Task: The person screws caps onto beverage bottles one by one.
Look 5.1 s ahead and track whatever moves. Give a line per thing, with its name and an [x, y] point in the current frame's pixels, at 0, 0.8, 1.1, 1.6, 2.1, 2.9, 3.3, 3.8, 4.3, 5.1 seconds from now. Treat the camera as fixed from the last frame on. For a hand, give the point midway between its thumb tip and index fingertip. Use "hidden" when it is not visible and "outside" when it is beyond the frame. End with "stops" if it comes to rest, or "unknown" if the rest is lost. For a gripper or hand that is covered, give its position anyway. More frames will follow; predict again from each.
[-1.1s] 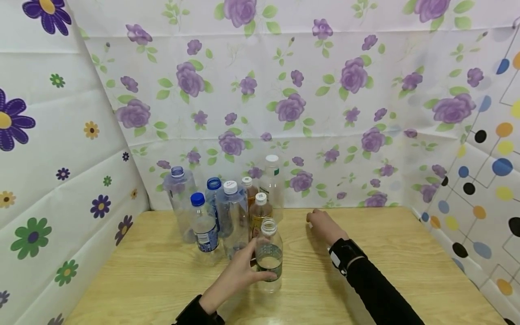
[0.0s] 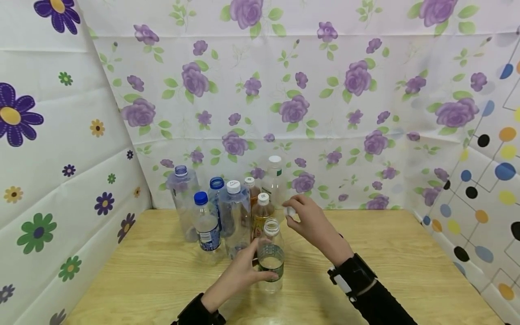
white cap with green logo: [291, 211] [271, 217] [270, 221] [272, 222] stops
right hand: [282, 210] [269, 222] [269, 225] [267, 227] stops

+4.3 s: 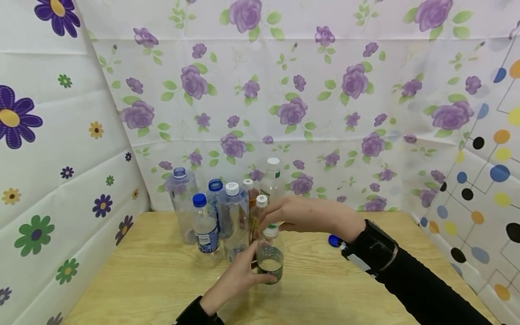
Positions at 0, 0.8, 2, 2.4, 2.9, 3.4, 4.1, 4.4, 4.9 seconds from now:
clear bottle with green label: [270, 261] [270, 259] [267, 262] [261, 256] [261, 245] [260, 246] [256, 239] stops
white cap with green logo: [271, 228] [269, 227] [270, 224] [266, 220] [264, 213] stops
left hand: [271, 255] [271, 255] [270, 254] [264, 248] [259, 243] [258, 246] [212, 278] [177, 259] [176, 206]
right hand: [267, 231] [265, 231] [264, 227] [280, 244] [289, 261] [291, 263] [298, 268] stops

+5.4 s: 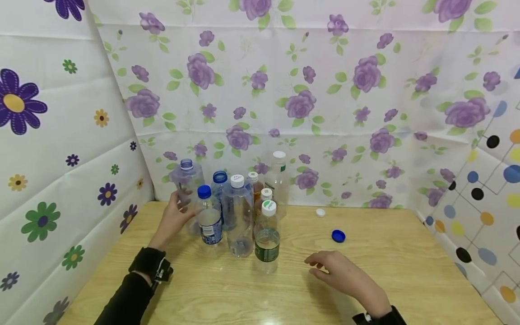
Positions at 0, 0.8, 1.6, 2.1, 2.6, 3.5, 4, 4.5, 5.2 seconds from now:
large clear plastic bottle: [189, 197] [172, 217] [244, 262] [275, 270] stops
white cap with red print: [320, 212] [320, 212] [320, 212] [320, 212] [320, 212] [316, 210] [318, 213] [316, 204] [304, 203]
left hand: [192, 197] [172, 213] [245, 257] [274, 260] stops
right hand: [302, 266] [302, 266] [303, 266] [305, 265] [300, 259] [310, 210] [312, 213] [309, 205] [297, 203]

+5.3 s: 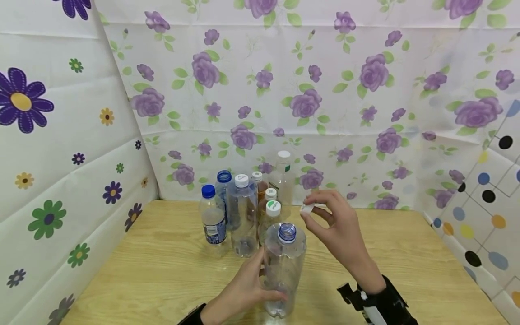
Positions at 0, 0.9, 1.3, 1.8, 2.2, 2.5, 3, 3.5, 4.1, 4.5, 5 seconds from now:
white cap with red print: [306, 208] [286, 227] [287, 229] [286, 233] stops
right hand: [300, 209] [286, 237] [286, 233] [283, 234] [279, 233] [278, 233] [284, 235] stops

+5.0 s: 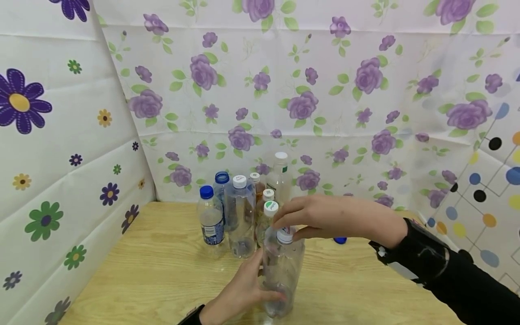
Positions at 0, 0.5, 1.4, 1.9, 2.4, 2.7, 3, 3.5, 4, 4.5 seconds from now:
large clear plastic bottle: [282, 272] [281, 271] [267, 270] [242, 250] [239, 247] stops
white cap with red print: [285, 234] [283, 233] [275, 229] [246, 212] [242, 208] [236, 209] stops
left hand: [278, 263] [278, 262] [261, 262] [238, 243] [235, 240] [233, 240] [233, 239] [227, 248] [180, 237] [198, 184]
right hand: [280, 234] [278, 234] [301, 232] [310, 246] [310, 247] [310, 249] [308, 252] [306, 254] stops

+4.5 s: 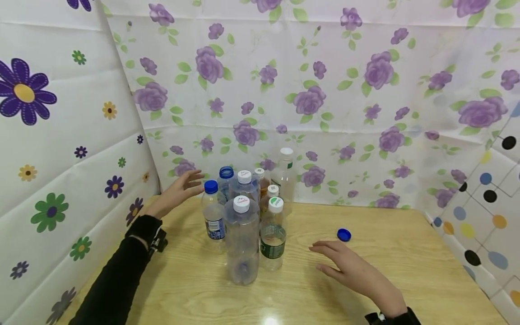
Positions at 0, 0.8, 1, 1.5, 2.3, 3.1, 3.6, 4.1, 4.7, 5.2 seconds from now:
blue-tinted wide-mouth bottle: [227, 191] [227, 191] [226, 190] [210, 178] [177, 245] [295, 272] [307, 267] stops
left hand: [202, 179] [223, 185] [221, 183] [204, 171] [173, 225] [288, 251] [301, 245] [300, 244] [300, 245] [302, 248]
right hand: [308, 255] [308, 256] [309, 256] [309, 256] [310, 257] [311, 257] [315, 255] [314, 256] [325, 235] [330, 229]

